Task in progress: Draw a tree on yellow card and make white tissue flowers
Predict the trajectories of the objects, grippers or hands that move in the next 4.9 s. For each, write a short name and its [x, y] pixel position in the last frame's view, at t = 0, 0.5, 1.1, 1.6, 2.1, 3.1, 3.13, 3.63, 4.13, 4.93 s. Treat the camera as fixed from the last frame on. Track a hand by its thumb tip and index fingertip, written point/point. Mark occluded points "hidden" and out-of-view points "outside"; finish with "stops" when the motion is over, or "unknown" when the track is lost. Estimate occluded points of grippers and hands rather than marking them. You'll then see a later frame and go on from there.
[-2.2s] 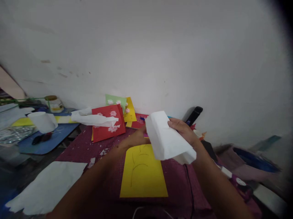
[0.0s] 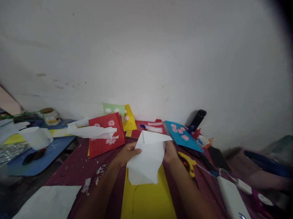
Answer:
white tissue paper: [148, 157] [147, 155] [146, 158] [147, 159] [152, 159] [163, 138] [163, 137] [165, 150] [153, 162] [159, 170]
left hand: [142, 151]/[144, 146] [142, 154]/[145, 148] [142, 150]/[144, 149] [144, 156]/[146, 154] [146, 163]/[148, 160] [144, 161]/[146, 158] [144, 160]/[145, 158] [131, 140]/[131, 140] [119, 150]/[114, 156] [123, 157]/[121, 159]
right hand: [160, 137]/[156, 136] [163, 138]/[160, 137] [161, 140]/[159, 138] [161, 142]/[159, 140] [175, 130]/[165, 136] [186, 107]/[191, 113] [188, 106]/[194, 112] [204, 140]/[205, 147] [191, 157]/[189, 161] [200, 164]/[199, 170]

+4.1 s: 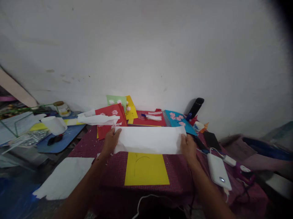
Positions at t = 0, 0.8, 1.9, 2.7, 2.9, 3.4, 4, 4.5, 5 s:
white tissue paper: [150, 140] [155, 146] [181, 161] [182, 159] [180, 158] [180, 160] [176, 159] [168, 175] [140, 143]
white tissue square: hidden hidden hidden hidden hidden hidden hidden [194, 134] [187, 148]
left hand: [122, 131]/[118, 135] [126, 137]/[124, 139] [177, 157]/[180, 153] [170, 169]/[168, 165] [167, 168]/[166, 165] [166, 180]/[166, 170] [166, 177]/[164, 167] [163, 185]/[159, 177] [144, 140]/[142, 136]
right hand: [182, 136]/[181, 139] [190, 140]/[189, 146] [205, 121]/[200, 124] [200, 124]/[202, 131] [197, 124]/[200, 132] [201, 123]/[201, 131] [200, 124]/[198, 129] [206, 123]/[207, 132] [190, 135]/[192, 141]

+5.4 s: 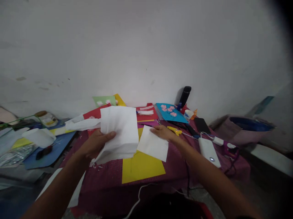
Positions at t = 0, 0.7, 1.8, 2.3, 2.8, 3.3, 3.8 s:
white tissue paper: [119, 133] [137, 146] [141, 146] [138, 147] [142, 149] [142, 150] [143, 147]
left hand: [117, 133]/[119, 129] [133, 134]/[136, 134] [122, 132]/[123, 130] [100, 145]/[119, 140] [127, 147]/[127, 146] [126, 144]/[127, 144] [122, 141]/[122, 145]
right hand: [151, 130]/[153, 135] [146, 154]/[143, 148] [160, 148]/[155, 143] [159, 135]/[158, 134] [159, 136]/[158, 134] [161, 139]/[159, 138] [163, 137]/[164, 143]

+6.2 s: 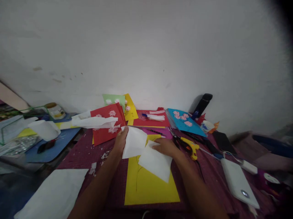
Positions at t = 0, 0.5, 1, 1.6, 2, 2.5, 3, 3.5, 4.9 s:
white tissue paper: [135, 142] [135, 142] [131, 134] [148, 142] [146, 142] [146, 143] [146, 143] [147, 145] [148, 141]
left hand: [129, 127]/[131, 132] [129, 128]/[132, 132] [121, 125]/[125, 126] [138, 132]/[142, 132] [141, 137]/[142, 134] [142, 142]/[142, 137] [144, 143]/[140, 134] [142, 144]/[138, 135] [142, 139]/[143, 137]
right hand: [153, 146]/[153, 143] [157, 151]/[156, 148] [160, 155]/[157, 151] [153, 138]/[153, 135] [150, 139]/[151, 135] [153, 143]/[152, 134] [152, 147]/[150, 137] [151, 146]/[150, 139] [151, 144]/[149, 137]

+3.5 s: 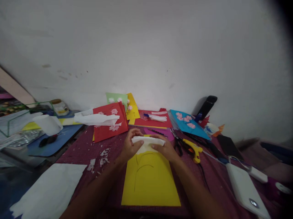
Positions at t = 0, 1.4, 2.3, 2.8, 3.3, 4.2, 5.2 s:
left hand: [143, 142]/[139, 133] [143, 137]/[144, 136] [142, 136]/[142, 136] [143, 138]/[143, 134] [139, 134]/[142, 133] [138, 134]/[142, 135] [143, 138]/[145, 135]

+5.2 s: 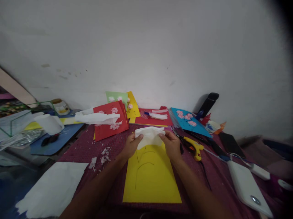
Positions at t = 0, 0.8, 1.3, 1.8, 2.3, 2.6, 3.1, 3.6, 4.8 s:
white tissue paper: [150, 136] [150, 138] [149, 139] [151, 138] [152, 135] [152, 134] [150, 137] [149, 138] [149, 162]
left hand: [143, 136]/[145, 133] [146, 138]/[147, 134] [145, 137]/[146, 135] [146, 144]/[146, 136] [142, 135]/[144, 133] [145, 138]/[146, 134] [147, 140]/[148, 137] [147, 139]/[147, 137] [147, 157]/[148, 155]
right hand: [160, 135]/[160, 133] [160, 136]/[160, 133] [154, 142]/[152, 137] [154, 140]/[152, 139] unknown

